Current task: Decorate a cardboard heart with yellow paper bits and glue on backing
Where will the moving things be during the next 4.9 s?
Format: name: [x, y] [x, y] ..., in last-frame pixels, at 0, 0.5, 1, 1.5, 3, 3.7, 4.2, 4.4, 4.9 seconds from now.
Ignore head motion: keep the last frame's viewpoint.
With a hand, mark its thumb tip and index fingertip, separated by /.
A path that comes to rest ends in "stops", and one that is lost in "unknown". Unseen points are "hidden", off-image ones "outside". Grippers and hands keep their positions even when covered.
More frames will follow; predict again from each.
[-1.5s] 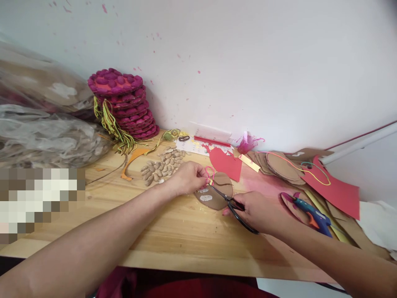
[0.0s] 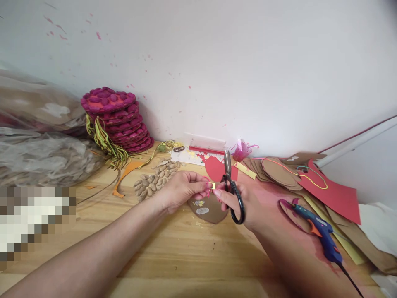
left hand: [215, 184]/[210, 187] [216, 187]/[212, 191] [216, 189]/[214, 191] [217, 191]/[213, 192] [219, 191]/[214, 193] [220, 193]/[212, 194] [217, 195]/[214, 194] [213, 191]/[214, 190] [212, 189]/[216, 190]

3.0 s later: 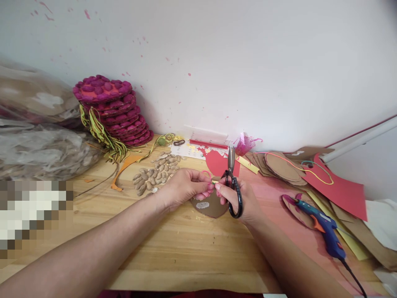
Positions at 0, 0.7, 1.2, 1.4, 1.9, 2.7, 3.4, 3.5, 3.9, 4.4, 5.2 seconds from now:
black-handled scissors: [230, 175] [229, 175] [231, 174] [234, 172] [233, 172] [234, 173] [233, 175] [233, 175] [234, 175] [224, 189] [222, 190]
small shiny yellow paper piece: [215, 182] [214, 185] [215, 183] [218, 183] [218, 183] [217, 184] [215, 183] [215, 183] [215, 180] [205, 162] [204, 164]
left hand: [219, 186]/[214, 188] [220, 188]/[212, 189] [218, 189]/[215, 189] [214, 185]/[214, 185] [212, 184]/[216, 185] [215, 183]/[217, 185] [218, 184]/[213, 187] [217, 184]/[213, 187] [218, 181]/[213, 183] [206, 162]/[202, 166] [206, 163]/[200, 166]
right hand: [214, 185]/[218, 187] [215, 184]/[217, 189] [215, 182]/[219, 188] [219, 179]/[222, 188] [220, 180]/[223, 189] [218, 180]/[221, 187] [216, 183]/[217, 189] [215, 183]/[217, 188] [216, 181]/[217, 188] [216, 199]/[226, 202] [214, 201]/[228, 205]

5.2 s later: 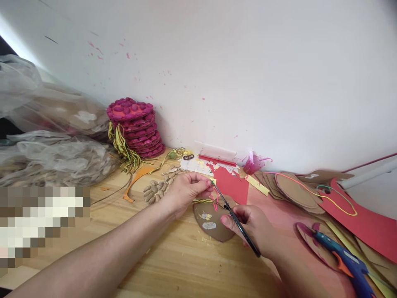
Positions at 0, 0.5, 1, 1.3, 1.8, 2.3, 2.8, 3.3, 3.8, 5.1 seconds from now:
small shiny yellow paper piece: [213, 182] [214, 182] [214, 182] [213, 182] [214, 182] [213, 182] [213, 182] [212, 183] [210, 183] [220, 220]
left hand: [216, 182]/[209, 184] [215, 182]/[208, 184] [212, 182]/[209, 184] [212, 183]/[208, 183] [212, 182]/[209, 184] [213, 182]/[209, 184] [213, 182]/[209, 184] [214, 182]/[209, 183] [210, 183]/[207, 185] [218, 224]/[217, 223]
right hand: [221, 222]/[236, 228] [221, 218]/[236, 229] [222, 215]/[235, 229] [221, 215]/[234, 230] [222, 215]/[236, 230] [222, 215]/[237, 229] [222, 215]/[233, 230] [220, 216]/[237, 229] [217, 217]/[233, 228] [220, 223]/[226, 224]

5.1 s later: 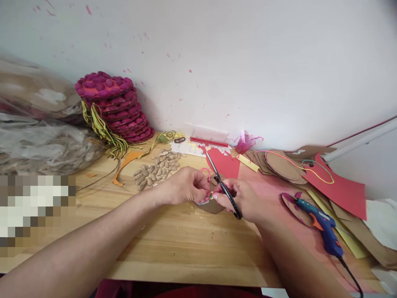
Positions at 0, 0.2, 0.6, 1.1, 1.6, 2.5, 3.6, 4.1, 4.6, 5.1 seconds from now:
black-handled scissors: [221, 183] [225, 179] [230, 172] [228, 171] [228, 170] [240, 204] [237, 202] stops
small shiny yellow paper piece: [212, 195] [213, 190] [216, 183] [213, 184] [212, 179] [209, 184] stops
left hand: [209, 199]/[209, 198] [216, 189]/[213, 189] [219, 179]/[215, 183] [218, 181]/[212, 183] [217, 179]/[211, 180] [215, 182]/[208, 182] [213, 183]/[208, 183] stops
right hand: [211, 198]/[217, 198] [214, 192]/[218, 191] [216, 183]/[219, 183] [212, 184]/[215, 185] [214, 182]/[215, 185] [237, 218]/[254, 218] [234, 212]/[254, 217] [233, 212]/[254, 212] stops

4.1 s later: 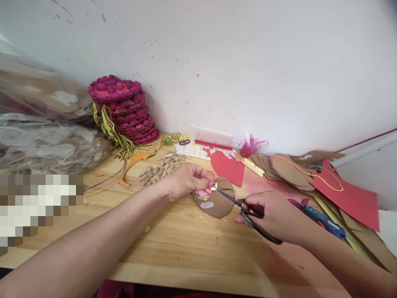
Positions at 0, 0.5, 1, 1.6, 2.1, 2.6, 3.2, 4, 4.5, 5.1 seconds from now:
black-handled scissors: [242, 206] [242, 206] [241, 205] [241, 204] [241, 204] [241, 206] [241, 206] [234, 210] [239, 207] [236, 204]
small shiny yellow paper piece: [214, 186] [214, 187] [214, 187] [214, 187] [214, 186] [214, 188] [213, 188] [211, 186] [212, 177] [214, 176]
left hand: [219, 186]/[213, 185] [218, 187]/[215, 187] [217, 188]/[213, 187] [217, 188]/[214, 187] [218, 187]/[214, 186] [217, 188]/[214, 188] [215, 189]/[212, 188] [214, 186]/[211, 186] [216, 176]/[211, 177] [218, 175]/[211, 177]
right hand: [238, 217]/[260, 218] [238, 216]/[260, 219] [238, 216]/[259, 219] [237, 214]/[260, 218] [237, 215]/[260, 217] [237, 217]/[259, 219] [237, 216]/[259, 219] [228, 216]/[243, 222] [232, 216]/[252, 222] [228, 214]/[242, 220]

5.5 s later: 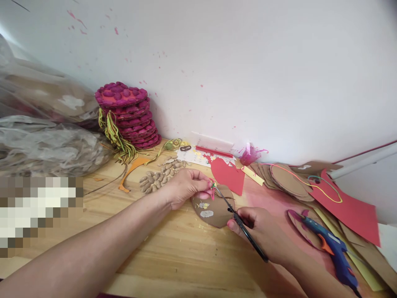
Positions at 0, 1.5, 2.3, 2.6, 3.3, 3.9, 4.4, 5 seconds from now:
black-handled scissors: [236, 215] [235, 215] [235, 215] [235, 215] [235, 215] [233, 216] [236, 217] [232, 194]
small shiny yellow paper piece: [214, 185] [214, 187] [214, 187] [214, 187] [214, 187] [213, 189] [211, 186] [216, 205]
left hand: [219, 185]/[211, 186] [218, 187]/[212, 186] [216, 187]/[212, 186] [218, 186]/[213, 186] [218, 187]/[212, 186] [220, 189]/[212, 187] [218, 184]/[211, 185] [219, 207]/[218, 206]
right hand: [228, 224]/[242, 232] [228, 222]/[243, 232] [228, 222]/[242, 232] [228, 224]/[243, 232] [227, 223]/[242, 233] [225, 223]/[237, 233] [228, 223]/[243, 234] [219, 208]/[222, 208]

